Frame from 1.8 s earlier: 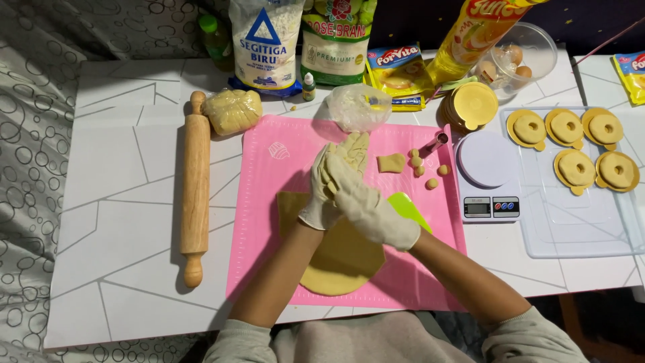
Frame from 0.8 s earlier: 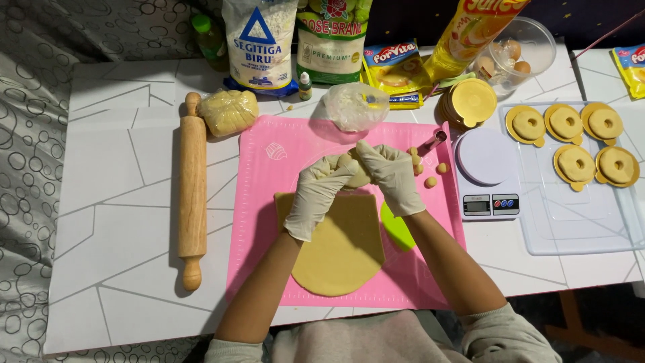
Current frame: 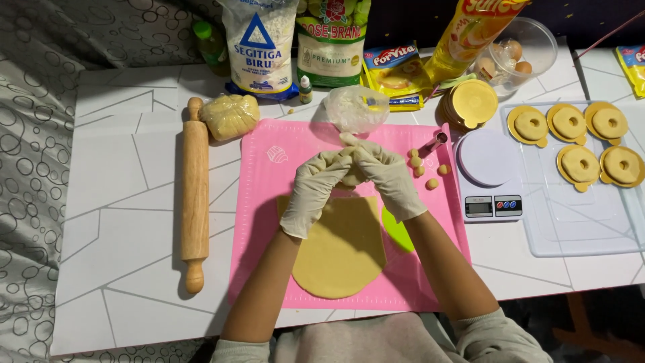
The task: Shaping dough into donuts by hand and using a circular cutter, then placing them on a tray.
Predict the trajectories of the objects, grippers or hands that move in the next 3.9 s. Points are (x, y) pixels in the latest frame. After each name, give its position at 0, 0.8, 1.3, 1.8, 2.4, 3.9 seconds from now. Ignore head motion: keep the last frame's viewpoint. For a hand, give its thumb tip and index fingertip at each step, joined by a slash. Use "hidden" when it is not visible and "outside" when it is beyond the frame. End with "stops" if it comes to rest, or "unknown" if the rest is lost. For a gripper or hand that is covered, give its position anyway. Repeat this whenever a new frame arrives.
round piece of dough: (352, 171) (344, 138) (346, 153) (350, 131) (374, 145) (372, 143)
left hand: (355, 163)/(349, 154) (338, 127)/(333, 122) (348, 135)/(346, 133) (339, 132)/(338, 126) (321, 120)/(331, 122) (300, 117)/(326, 115)
right hand: (351, 150)/(352, 147) (354, 123)/(355, 118) (351, 131)/(348, 134) (338, 138)/(349, 98) (379, 101)/(369, 134) (368, 110)/(367, 141)

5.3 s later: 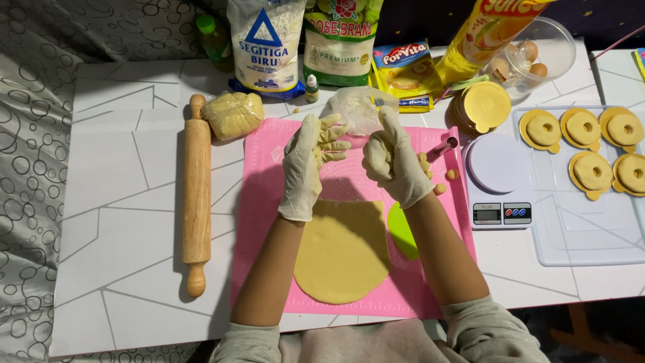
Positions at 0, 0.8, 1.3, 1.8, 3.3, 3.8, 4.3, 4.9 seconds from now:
round piece of dough: (386, 156) (348, 152) (332, 172) (332, 181) (336, 174) (334, 176) (335, 170) (345, 175)
left hand: (307, 119)/(333, 115) (335, 131)/(358, 131) (327, 157)/(343, 168) (326, 147)/(342, 155) (348, 178)/(328, 153) (325, 149)/(343, 158) (329, 163)/(333, 151) (330, 151)/(354, 161)
right hand: (386, 108)/(380, 163) (374, 114)/(350, 145) (343, 193)/(337, 156) (355, 207)/(345, 182) (363, 191)/(358, 177) (349, 191)/(341, 164) (341, 212)/(331, 176) (340, 175)/(340, 151)

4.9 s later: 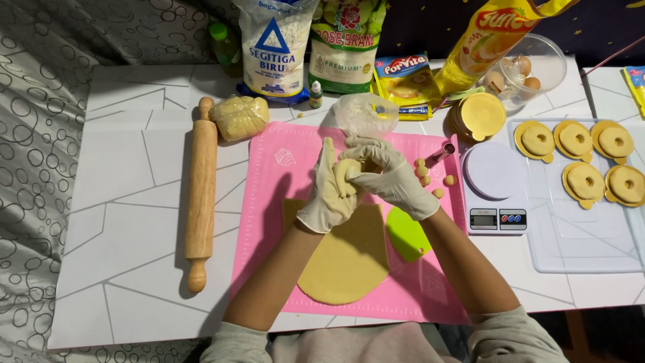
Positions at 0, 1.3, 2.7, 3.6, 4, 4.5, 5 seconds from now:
round piece of dough: (346, 175) (353, 148) (360, 148) (355, 139) (354, 146) (361, 152) (351, 146)
left hand: (332, 152)/(355, 163) (347, 134)/(343, 130) (356, 136)/(355, 134) (348, 131)/(340, 125) (359, 131)/(356, 130) (363, 133)/(358, 134) (346, 124)/(341, 125)
right hand: (341, 176)/(342, 152) (369, 136)/(371, 131) (364, 129)/(368, 128) (369, 130)/(372, 137) (364, 136)/(370, 141) (369, 129)/(374, 130) (362, 131)/(363, 145)

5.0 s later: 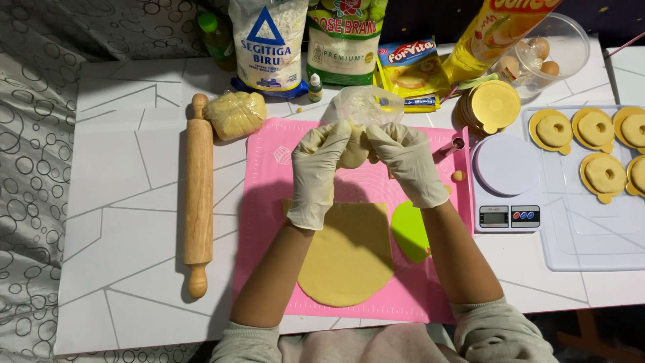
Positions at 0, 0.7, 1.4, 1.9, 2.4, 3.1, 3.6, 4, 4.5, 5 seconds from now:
round piece of dough: (354, 146) (363, 148) (369, 158) (369, 154) (367, 148) (365, 153) (358, 149) (367, 131) (367, 157) (363, 160)
left hand: (348, 122)/(343, 123) (368, 140)/(360, 125) (358, 145)/(361, 132) (364, 143)/(363, 134) (364, 129)/(359, 125) (361, 134)/(355, 133) (351, 131)/(346, 131) (357, 135)/(354, 128) (360, 147)/(362, 140) (374, 147)/(370, 139)
right hand: (366, 130)/(366, 145) (362, 133)/(368, 131) (357, 129)/(361, 138) (372, 132)/(377, 137) (372, 130)/(374, 134) (370, 127)/(366, 124) (372, 130)/(369, 139) (373, 121)/(375, 120) (375, 132)/(371, 129) (364, 135)/(364, 129)

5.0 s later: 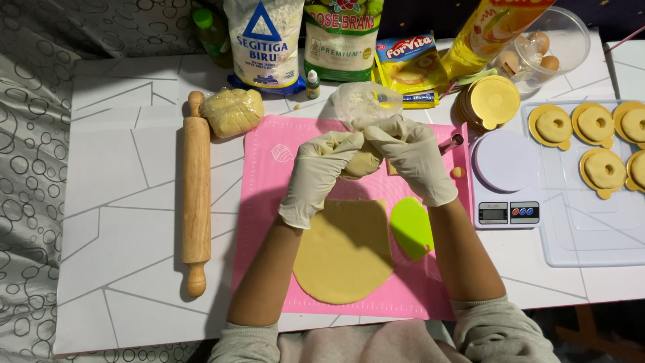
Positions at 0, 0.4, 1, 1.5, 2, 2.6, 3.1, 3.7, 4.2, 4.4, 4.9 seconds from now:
round piece of dough: (362, 157) (362, 157) (355, 136) (352, 142) (347, 157) (353, 176) (349, 185) (345, 190) (341, 190) (342, 187) (343, 181)
round gold cake board: (494, 99) (494, 99) (494, 99) (496, 99) (500, 92) (361, 180) (342, 188) (340, 191) (339, 193) (346, 189) (343, 184)
left hand: (373, 144)/(368, 136) (370, 145)/(365, 139) (345, 126)/(341, 121) (327, 145)/(333, 127) (333, 155)/(342, 145) (347, 164)/(341, 155) (333, 167)/(342, 153) (322, 161)/(354, 153) (324, 158)/(352, 157) (340, 159)/(353, 151) (330, 165)/(343, 148)
right hand: (363, 132)/(363, 126) (360, 132)/(362, 115) (365, 138)/(370, 135) (476, 123)/(494, 95) (511, 100)/(523, 91) (376, 172)/(378, 164) (364, 175)/(363, 165) (358, 209)/(359, 179) (353, 213)/(345, 179) (339, 228)/(337, 189) (343, 225)/(339, 197)

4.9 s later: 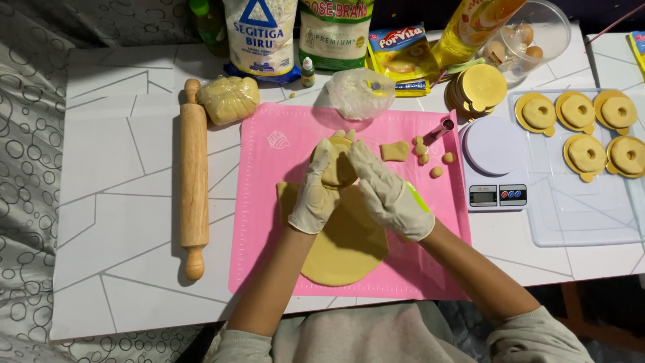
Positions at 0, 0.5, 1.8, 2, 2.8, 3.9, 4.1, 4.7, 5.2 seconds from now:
round gold cake board: (340, 162) (341, 162) (334, 160) (334, 165) (336, 171) (335, 169) (331, 166) (334, 166) (353, 165)
small metal circular cutter: (439, 131) (439, 131) (439, 131) (439, 132) (342, 175) (387, 147) (393, 152) (409, 131) (410, 122)
small dough plug: hidden hidden hidden hidden hidden hidden (382, 154) (378, 178) (378, 178)
left hand: (326, 147)/(339, 132) (329, 147)/(336, 132) (308, 141)/(330, 145) (298, 150)/(328, 135) (317, 161)/(340, 156) (317, 149)/(333, 139) (310, 149)/(328, 137) (310, 149)/(327, 140) (319, 151)/(338, 145)
right hand: (340, 208)/(335, 181) (356, 185)/(353, 152) (378, 176)/(369, 158) (426, 138)/(439, 107) (349, 187)/(347, 165) (384, 118)/(387, 142) (401, 134)/(406, 151) (403, 129)/(411, 126) (403, 143)/(400, 131)

